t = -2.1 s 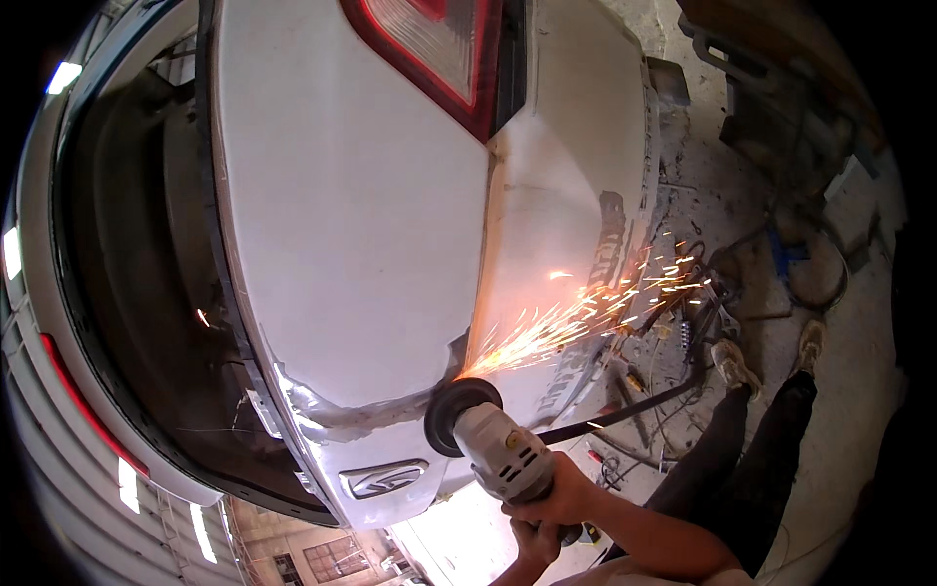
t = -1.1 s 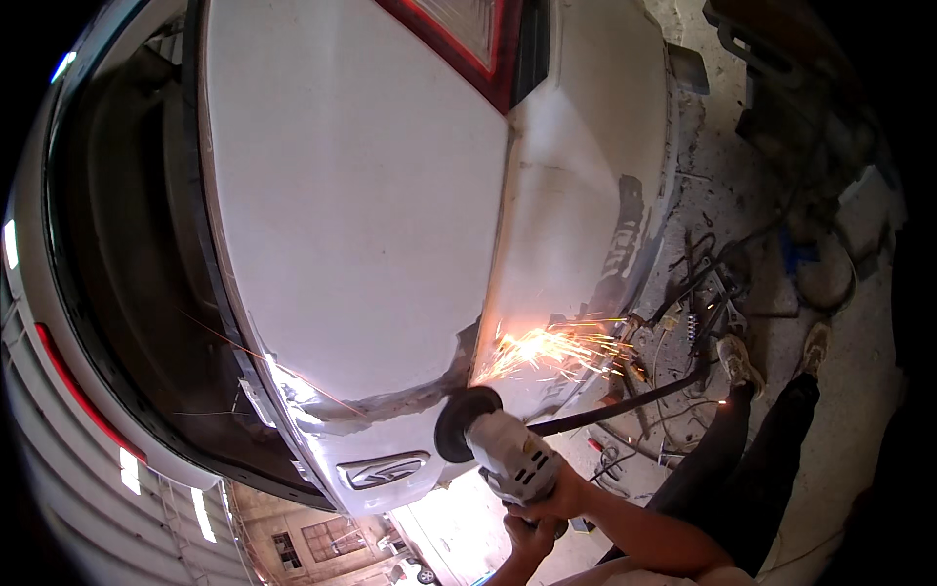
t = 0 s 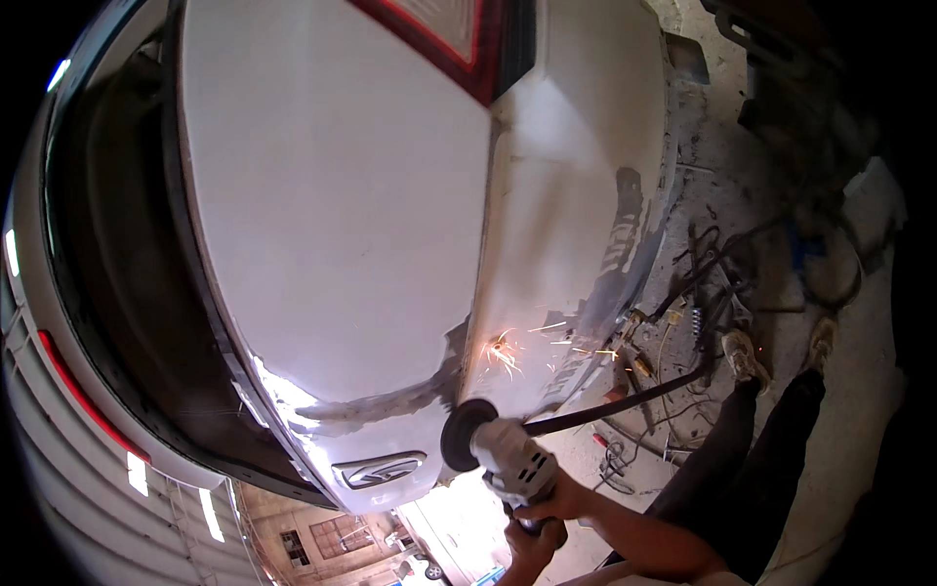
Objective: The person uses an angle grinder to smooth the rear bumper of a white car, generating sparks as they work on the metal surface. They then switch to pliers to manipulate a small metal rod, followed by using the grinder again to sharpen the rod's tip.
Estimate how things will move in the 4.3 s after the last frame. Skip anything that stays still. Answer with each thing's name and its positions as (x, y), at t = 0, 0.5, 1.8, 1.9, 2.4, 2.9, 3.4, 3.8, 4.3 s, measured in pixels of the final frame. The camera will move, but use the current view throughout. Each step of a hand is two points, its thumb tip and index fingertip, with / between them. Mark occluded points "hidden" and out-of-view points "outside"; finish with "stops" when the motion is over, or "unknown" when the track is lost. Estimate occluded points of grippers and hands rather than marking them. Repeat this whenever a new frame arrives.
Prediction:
angle grinder: (517, 469) (528, 450) (505, 444) (508, 439) (511, 432) (512, 436) (512, 429) stops
left hand: (556, 516)/(538, 507) (530, 527)/(524, 519) (500, 524)/(490, 517) (502, 523)/(491, 515) (506, 517)/(493, 511) (505, 520)/(497, 510) (504, 512)/(497, 503) (519, 507)/(505, 500) (504, 512)/(498, 483)
right hand: (513, 517)/(505, 466) (509, 501)/(508, 467) (488, 486)/(480, 474) (488, 485)/(481, 473) (492, 478)/(483, 466) (492, 481)/(487, 461) (492, 475)/(489, 454) (492, 475)/(490, 441) (487, 478)/(493, 447)

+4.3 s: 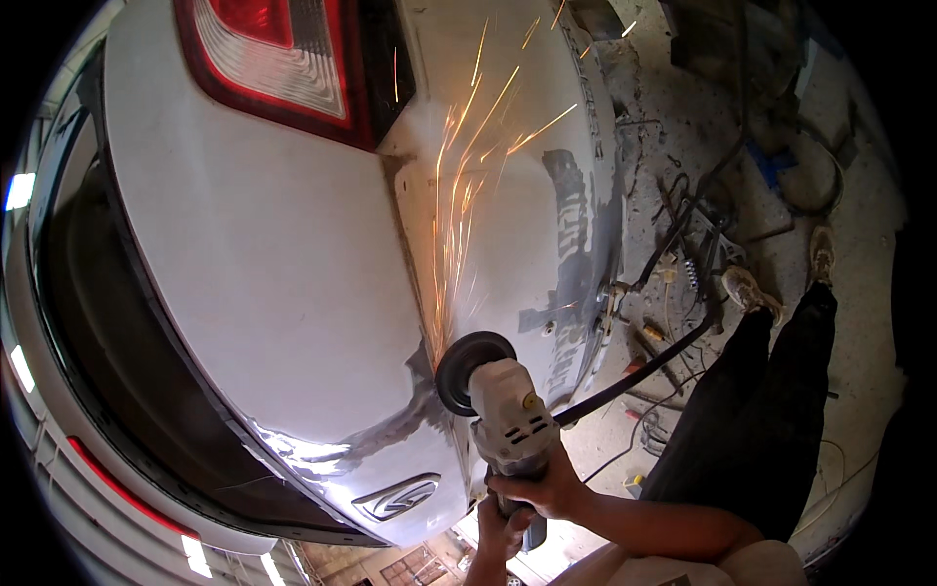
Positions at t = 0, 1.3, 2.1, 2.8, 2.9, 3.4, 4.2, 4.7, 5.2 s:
angle grinder: (514, 429) (513, 413) (519, 451) (514, 400) (513, 400) (520, 454) (517, 435) (520, 443) (517, 433)
left hand: (525, 514)/(522, 487) (521, 492)/(519, 432) (528, 513)/(529, 468) (520, 488)/(522, 425) (520, 488)/(525, 423) (529, 516)/(529, 473) (521, 511)/(533, 461) (530, 509)/(539, 479) (528, 510)/(536, 492)
right hand: (495, 486)/(497, 454) (489, 471)/(501, 434) (498, 499)/(509, 472) (491, 458)/(501, 424) (490, 459)/(502, 425) (498, 503)/(508, 477) (492, 488)/(501, 460) (499, 492)/(507, 469) (498, 482)/(502, 472)

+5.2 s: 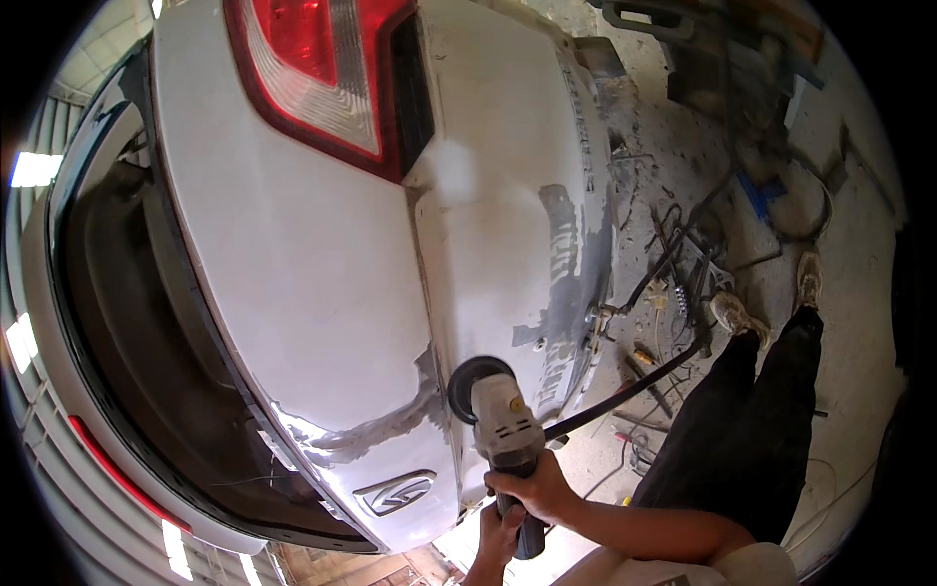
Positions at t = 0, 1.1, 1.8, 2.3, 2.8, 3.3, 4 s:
angle grinder: (508, 437) (505, 436) (505, 432) (507, 440) (531, 452) (602, 462) (632, 470)
left hand: (516, 507)/(525, 495) (516, 505)/(523, 508) (515, 508)/(519, 507) (517, 516)/(524, 518) (542, 519)/(555, 520) (616, 580)/(571, 513) (636, 579)/(607, 516)
right hand: (489, 479)/(493, 472) (486, 475)/(488, 468) (486, 474)/(485, 472) (489, 482)/(488, 479) (512, 487)/(515, 485) (585, 474)/(594, 459) (626, 468)/(633, 454)

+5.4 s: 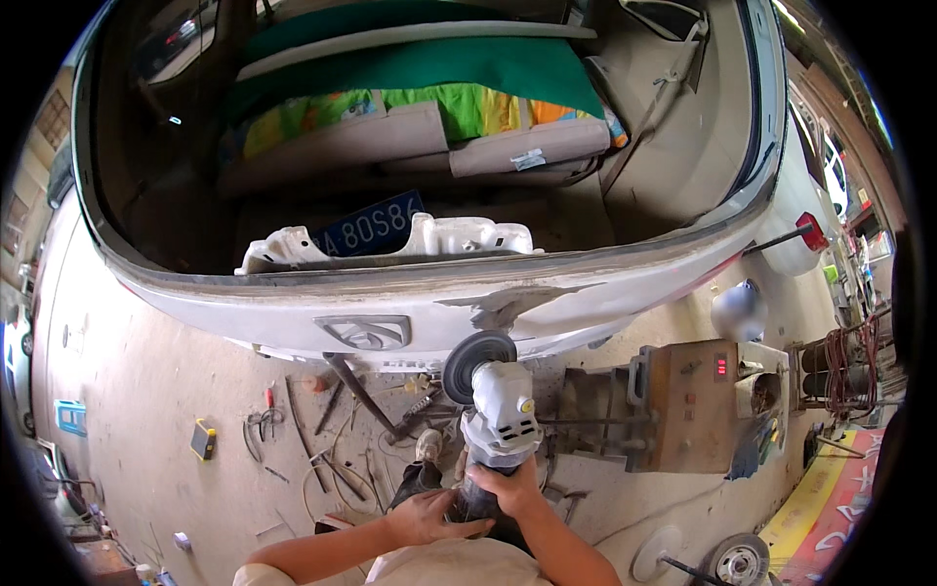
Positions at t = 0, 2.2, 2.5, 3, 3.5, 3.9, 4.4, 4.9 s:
angle grinder: (499, 429) (508, 415) (497, 415) (498, 417) (475, 415) (480, 413) (467, 411) (477, 406)
left hand: (457, 527)/(494, 527) (470, 518)/(498, 500) (471, 513)/(490, 488) (469, 512)/(489, 489) (469, 510)/(483, 489) (464, 516)/(481, 494) stops
right hand: (470, 472)/(472, 442) (477, 452)/(482, 430) (466, 449)/(472, 427) (470, 448)/(475, 430) (449, 455)/(457, 428) (447, 455)/(454, 429) (437, 456)/(445, 428) (444, 451)/(448, 424)

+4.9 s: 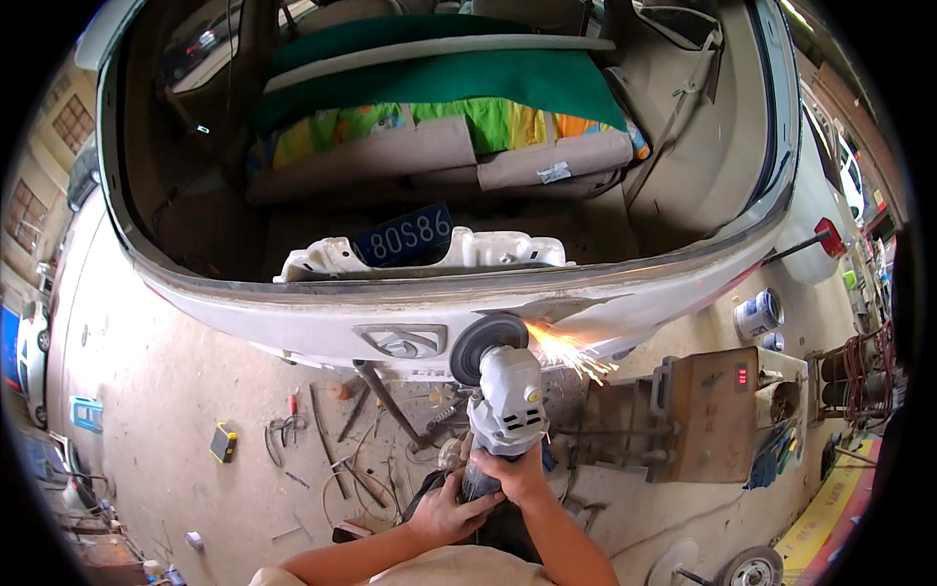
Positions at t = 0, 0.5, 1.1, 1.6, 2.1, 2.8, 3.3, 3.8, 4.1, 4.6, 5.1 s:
angle grinder: (505, 415) (523, 414) (552, 411) (561, 406) (562, 408) (547, 401) (539, 400) (588, 451) (601, 484) (598, 518) (584, 517)
white car tailgate: (471, 325) (471, 325) (471, 325) (471, 325) (471, 325) (471, 325) (471, 325) (471, 325) (471, 325) (429, 313) (452, 332)
left hand: (484, 519)/(501, 497) (494, 519)/(513, 497) (501, 520)/(527, 499) (504, 513)/(531, 494) (507, 517)/(535, 497) (525, 538)/(546, 502) (505, 545)/(525, 502) (501, 553)/(550, 524) (492, 518)/(527, 489) (356, 359)/(294, 319) (325, 410)/(266, 364)
right hand: (474, 457)/(478, 431) (487, 452)/(497, 429) (510, 449)/(524, 425) (515, 443)/(531, 419) (519, 442)/(537, 420) (519, 441)/(523, 431) (506, 441)/(506, 436) (570, 460)/(573, 452) (607, 473)/(600, 473) (627, 500)/(610, 507) (617, 498)/(597, 502)

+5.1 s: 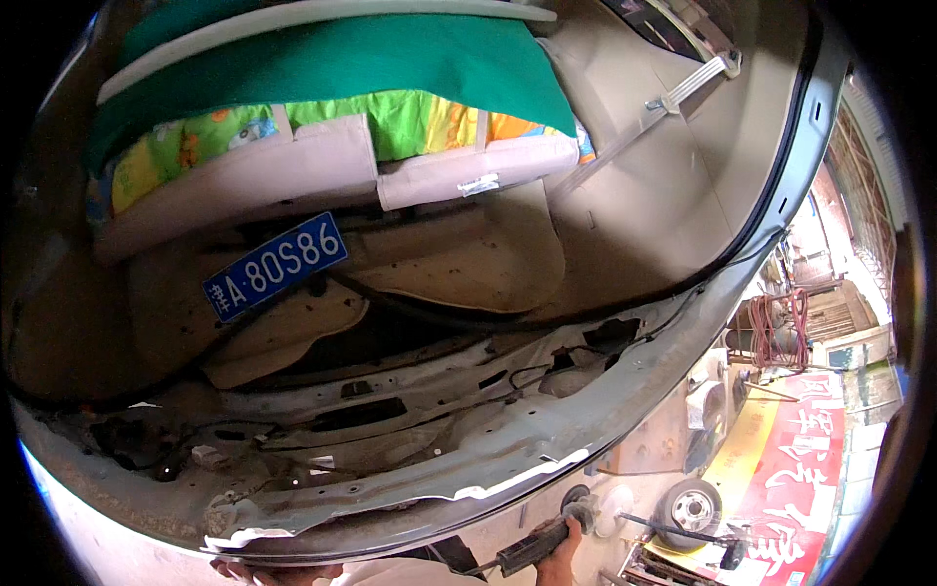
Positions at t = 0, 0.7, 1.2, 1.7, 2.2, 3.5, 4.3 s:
angle grinder: (550, 538) (554, 545) (577, 571) outside outside (302, 495) (316, 494)
white car tailgate: (432, 505) (447, 497) (451, 464) stops
left hand: (311, 582)/(232, 577) (330, 541)/(256, 548) (545, 579)/(536, 571) outside outside (312, 508)/(298, 507) (396, 474)/(394, 471)
right hand: (575, 517)/(558, 522) (572, 512)/(556, 515) (568, 539)/(547, 541) (482, 575)/(471, 569) (491, 577)/(493, 568) (481, 557)/(484, 535) (494, 562)/(500, 544)

